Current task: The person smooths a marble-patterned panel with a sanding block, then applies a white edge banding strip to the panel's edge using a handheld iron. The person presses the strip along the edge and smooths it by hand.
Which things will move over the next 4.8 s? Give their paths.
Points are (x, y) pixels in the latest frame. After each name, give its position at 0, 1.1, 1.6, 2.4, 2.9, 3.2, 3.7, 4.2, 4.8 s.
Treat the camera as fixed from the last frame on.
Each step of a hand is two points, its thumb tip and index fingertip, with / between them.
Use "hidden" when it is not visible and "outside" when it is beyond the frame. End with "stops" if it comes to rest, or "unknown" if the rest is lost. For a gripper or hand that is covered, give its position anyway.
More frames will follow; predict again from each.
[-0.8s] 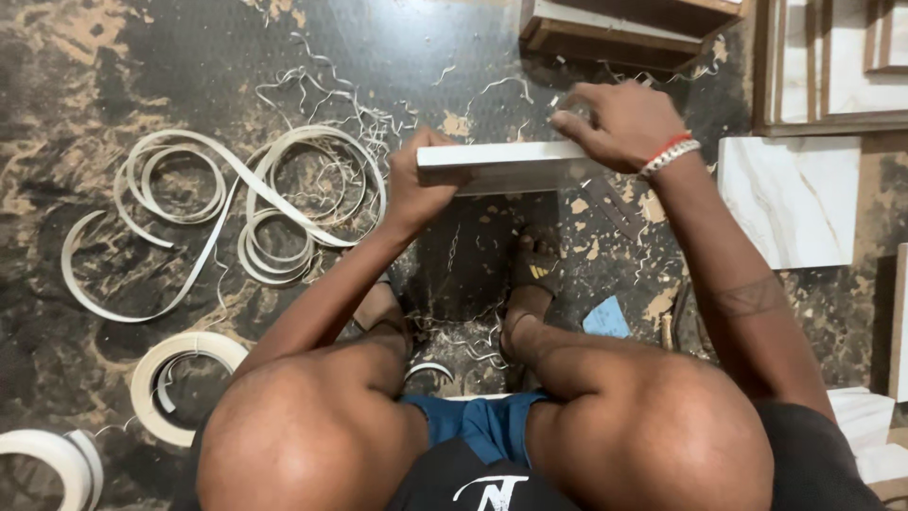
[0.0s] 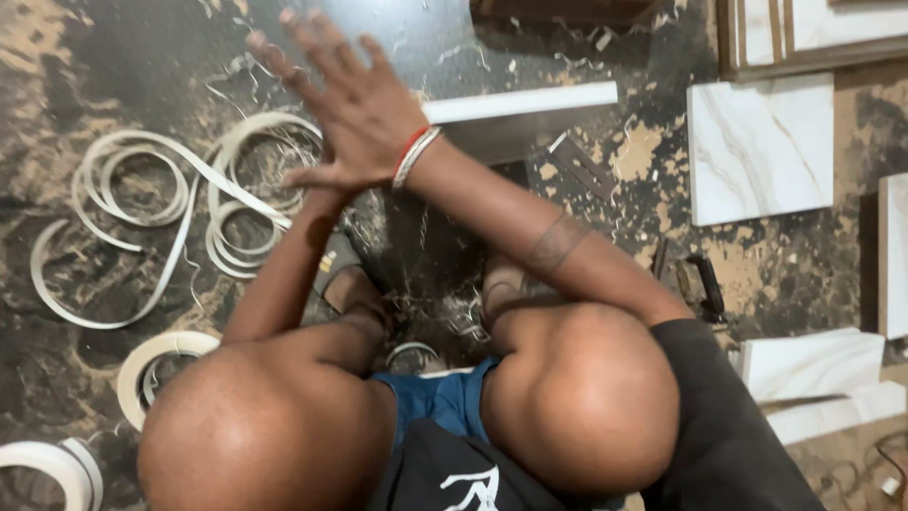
white marble-patterned panel: (475, 131) (481, 130) (488, 134) (475, 131) (477, 124) (480, 121) (481, 124) (477, 116) (499, 173)
left hand: (397, 137)/(385, 119) (472, 149)/(426, 73) (480, 133)/(475, 88) (468, 131)/(424, 77) (478, 129)/(467, 101) (469, 127)/(456, 89) (453, 116)/(424, 43) (387, 116)/(375, 82) (434, 121)/(409, 88)
right hand: (289, 185)/(268, 50) (525, 62)/(533, 27) (476, 65)/(498, 19) (539, 23)/(549, 27) (449, 33)/(458, 33) (419, 120)/(444, 26) (558, 53)/(559, 37) (618, 100)/(609, 50) (592, 123)/(580, 125)

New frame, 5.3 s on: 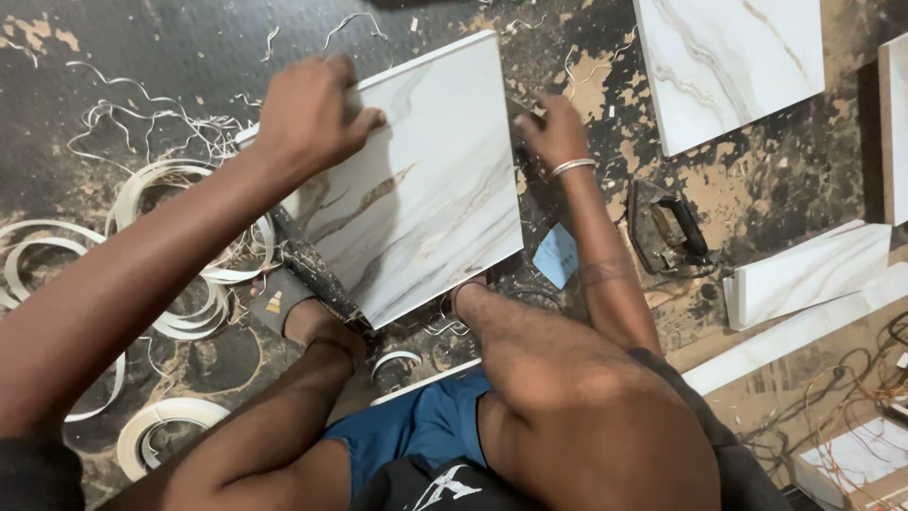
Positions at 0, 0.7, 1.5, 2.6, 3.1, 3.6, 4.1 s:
white marble-patterned panel: (404, 185) (396, 178) (395, 185) (414, 193) (416, 189) (419, 191) (424, 195)
dark flat metal scraper blade: (525, 135) (562, 172) (544, 270) (546, 114) (557, 88) (575, 69) hidden
left hand: (379, 118)/(342, 90) (385, 76)/(346, 76) (382, 84)/(348, 83) (431, 93)/(392, 91) (441, 101)/(401, 95) (454, 99)/(410, 98) (470, 100)/(431, 90)
right hand: (512, 108)/(523, 81) (563, 146)/(557, 132) (525, 241)/(525, 237) (515, 94)/(524, 86) (529, 61)/(536, 49) (549, 48)/(542, 36) (516, 66)/(503, 53)

